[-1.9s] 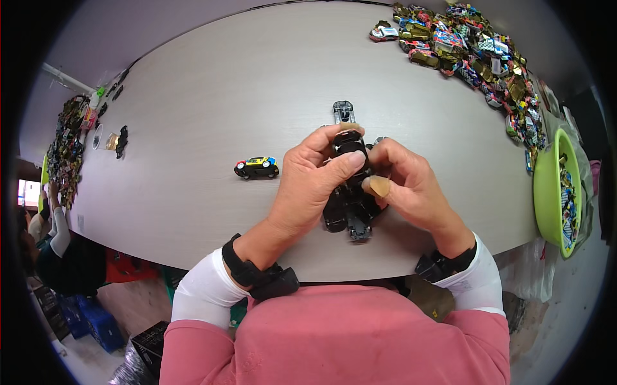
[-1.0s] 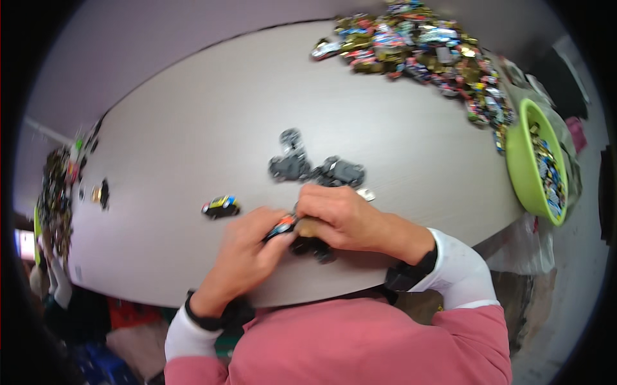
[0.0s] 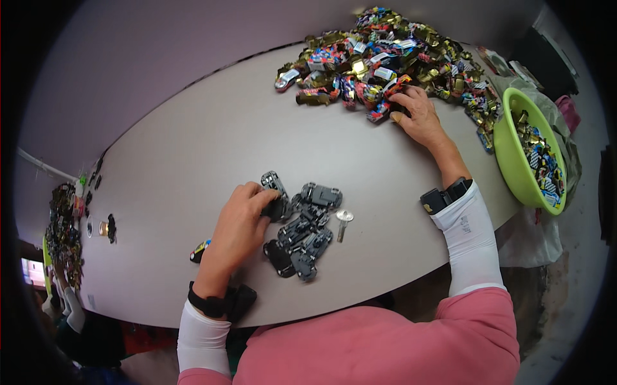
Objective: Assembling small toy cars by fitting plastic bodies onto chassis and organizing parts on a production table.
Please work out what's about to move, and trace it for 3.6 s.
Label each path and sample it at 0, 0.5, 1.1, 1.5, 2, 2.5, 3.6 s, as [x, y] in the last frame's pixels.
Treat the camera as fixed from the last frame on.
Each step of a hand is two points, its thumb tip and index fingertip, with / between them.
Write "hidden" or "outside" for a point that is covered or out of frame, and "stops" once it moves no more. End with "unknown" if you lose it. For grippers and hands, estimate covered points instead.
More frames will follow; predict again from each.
black toy car chassis: [275, 206] [257, 209] [266, 198] [271, 190] [248, 204] [239, 208] [269, 200]
yellow and red car body: hidden hidden hidden hidden [341, 177] [348, 172] [280, 203]
red and white car body: hidden hidden hidden hidden [331, 137] [345, 139] [345, 139]
left hand: [268, 221]/[275, 195] [257, 217]/[261, 208] [282, 213]/[282, 202] [274, 214]/[272, 185] [251, 212]/[249, 193] [238, 208]/[235, 189] [268, 197]/[266, 179]
right hand: [394, 116]/[392, 100] [392, 124]/[385, 104] [357, 169]/[346, 149] [381, 143]/[370, 124] [346, 159]/[343, 142] [365, 171]/[343, 158] [284, 215]/[280, 200]

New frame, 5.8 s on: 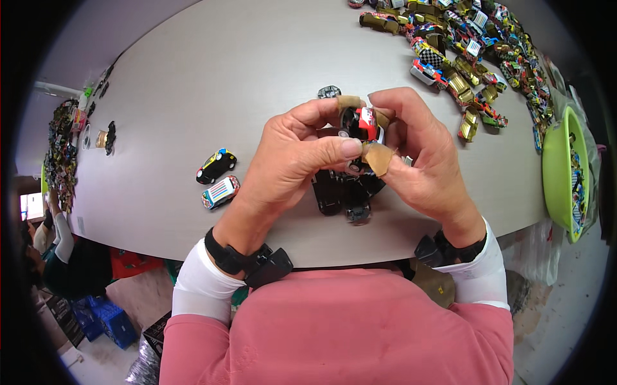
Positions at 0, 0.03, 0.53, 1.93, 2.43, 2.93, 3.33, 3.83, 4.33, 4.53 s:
black toy car chassis: [350, 135] [350, 135] [353, 128] [343, 121] [346, 130] [354, 140] [347, 155] [346, 151] [357, 144] [351, 147]
yellow and red car body: [366, 125] [365, 125] [363, 123] [335, 111] [344, 108] [363, 124] [367, 143] [368, 141] [369, 139] [366, 134]
left hand: [359, 142]/[360, 103] [359, 142]/[359, 104] [361, 143]/[365, 112] [345, 128]/[331, 90] [346, 133]/[344, 91] [360, 144]/[362, 109] [362, 149]/[358, 134] [357, 139]/[351, 133] [356, 136]/[363, 118] [367, 151]/[364, 118]
right hand: [372, 152]/[372, 114] [371, 152]/[371, 114] [369, 145]/[366, 120] [366, 125]/[366, 121] [364, 147]/[368, 139] [390, 131]/[388, 123] [374, 143]/[371, 145] [377, 133]/[365, 139] [380, 128]/[373, 129] [375, 130]/[371, 135]

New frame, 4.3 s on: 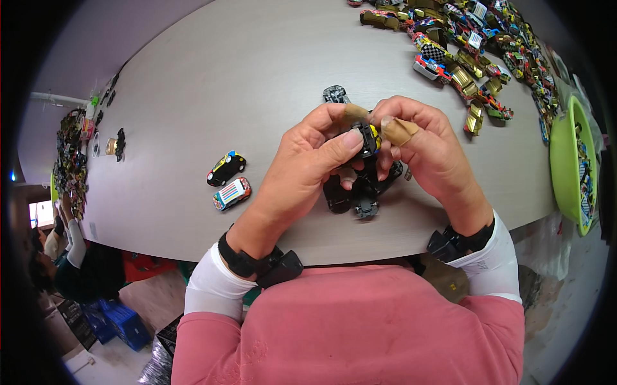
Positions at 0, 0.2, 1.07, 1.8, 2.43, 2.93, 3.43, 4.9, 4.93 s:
black toy car chassis: [362, 142] [356, 146] [355, 140] [354, 140] [354, 145] [352, 140] [363, 144] [343, 159] [345, 158]
yellow and red car body: [374, 138] [371, 133] [373, 140] hidden hidden [374, 137] [376, 138] [358, 147] [360, 147]
left hand: [360, 135]/[367, 116] [372, 149]/[368, 116] [377, 162]/[373, 110] [380, 159]/[372, 109] [380, 167]/[376, 118] [372, 162]/[364, 107] [358, 139]/[362, 109] [338, 158]/[347, 135] [340, 159]/[348, 135]
right hand: [384, 126]/[378, 128] [379, 128]/[376, 133] [380, 137]/[381, 130] [380, 137]/[381, 132] [380, 140]/[384, 137] [382, 135]/[374, 130] [381, 133]/[378, 132] [368, 143]/[360, 142] [369, 144]/[361, 142]

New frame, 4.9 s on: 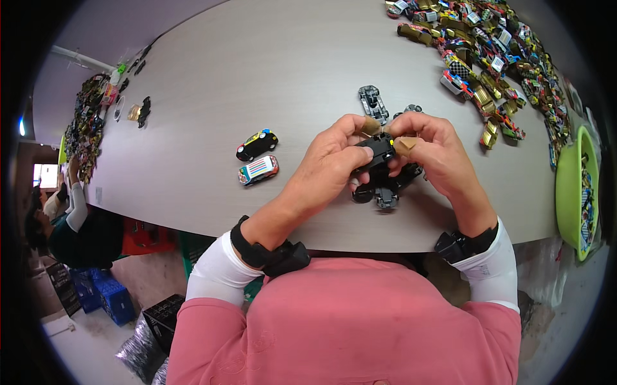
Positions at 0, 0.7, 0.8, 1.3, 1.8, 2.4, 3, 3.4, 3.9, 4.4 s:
yellow, blue and black toy car: [256, 144] [278, 153] [257, 162] [176, 232] hidden hidden hidden hidden hidden hidden
black toy car chassis: [372, 104] [372, 104] [372, 104] [372, 104] [372, 104] [352, 107] [343, 114] [389, 105] [384, 118] [395, 127]
red and white car body: [456, 85] [456, 85] [456, 85] hidden hidden [449, 84] [438, 99] [406, 96] [395, 106] [460, 124]
blue car body with gold interior: hidden hidden hidden hidden hidden hidden hidden [428, 108] [444, 105] [462, 101]
black toy car chassis: hidden hidden hidden [396, 131] [413, 99] stops
left hand: [371, 150]/[379, 131] [272, 160]/[281, 138] [249, 169]/[253, 149] [180, 238]/[169, 227] [249, 171]/[256, 154] [342, 108]/[347, 101] [355, 106]/[349, 91] [418, 105]/[399, 83] [394, 100]/[394, 88] [396, 110]/[396, 90]
right hand: [397, 141]/[390, 139] [424, 113]/[419, 112] [417, 112]/[414, 110] [416, 109]/[416, 103] [455, 97]/[451, 91] [461, 98]/[462, 85] [443, 100]/[445, 86] [428, 110]/[429, 100] [412, 131]/[422, 100] [468, 110]/[473, 90]

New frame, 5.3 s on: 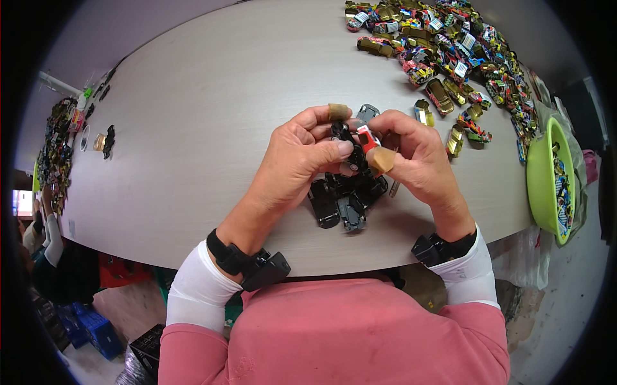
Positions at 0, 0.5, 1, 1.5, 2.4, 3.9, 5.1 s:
black toy car chassis: [347, 147] [350, 138] [353, 142] [359, 151] [366, 149] [354, 157] [174, 255]
red and white car body: [367, 142] [385, 131] [385, 136] [369, 145] [376, 148] [358, 141] [170, 251]
left hand: [349, 143]/[344, 108] [349, 130]/[352, 107] [352, 134]/[353, 110] [363, 155]/[363, 124] [355, 158]/[362, 137] [358, 159]/[351, 111] [174, 259]/[170, 239]
right hand: [368, 153]/[365, 130] [380, 144]/[389, 112] [382, 155]/[389, 120] [371, 170]/[374, 132] [369, 166]/[376, 143] [384, 142]/[381, 144] [420, 116]/[416, 103]

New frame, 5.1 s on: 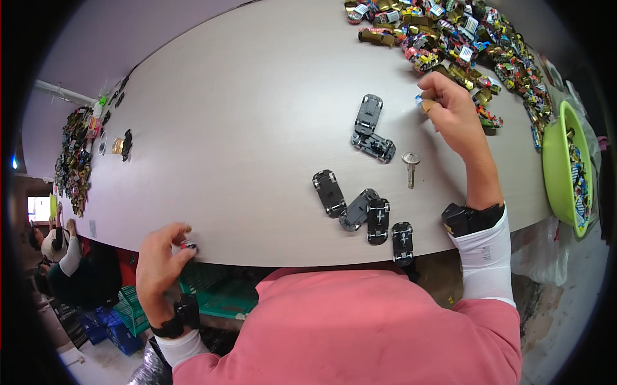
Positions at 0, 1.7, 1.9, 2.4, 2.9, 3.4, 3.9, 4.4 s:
blue car body with gold interior: [423, 102] [371, 119] [376, 124] [397, 117] [396, 117] [380, 123] [379, 126] [393, 131]
black toy car chassis: [368, 114] [354, 123] [362, 123] [358, 115] [361, 116] [369, 125] stops
left hand: [188, 252]/[185, 233] [354, 119]/[354, 95] [361, 120]/[361, 92] [355, 114]/[359, 89] [358, 118]/[361, 88] [369, 136]/[366, 98] [371, 141]/[371, 111] [375, 145]/[376, 123]
right hand: [425, 103]/[421, 90] [380, 133]/[371, 112] [381, 137]/[375, 116] [397, 125]/[405, 94] [395, 132]/[402, 97] [394, 145]/[386, 106] [385, 148]/[378, 115] [388, 144]/[387, 123]

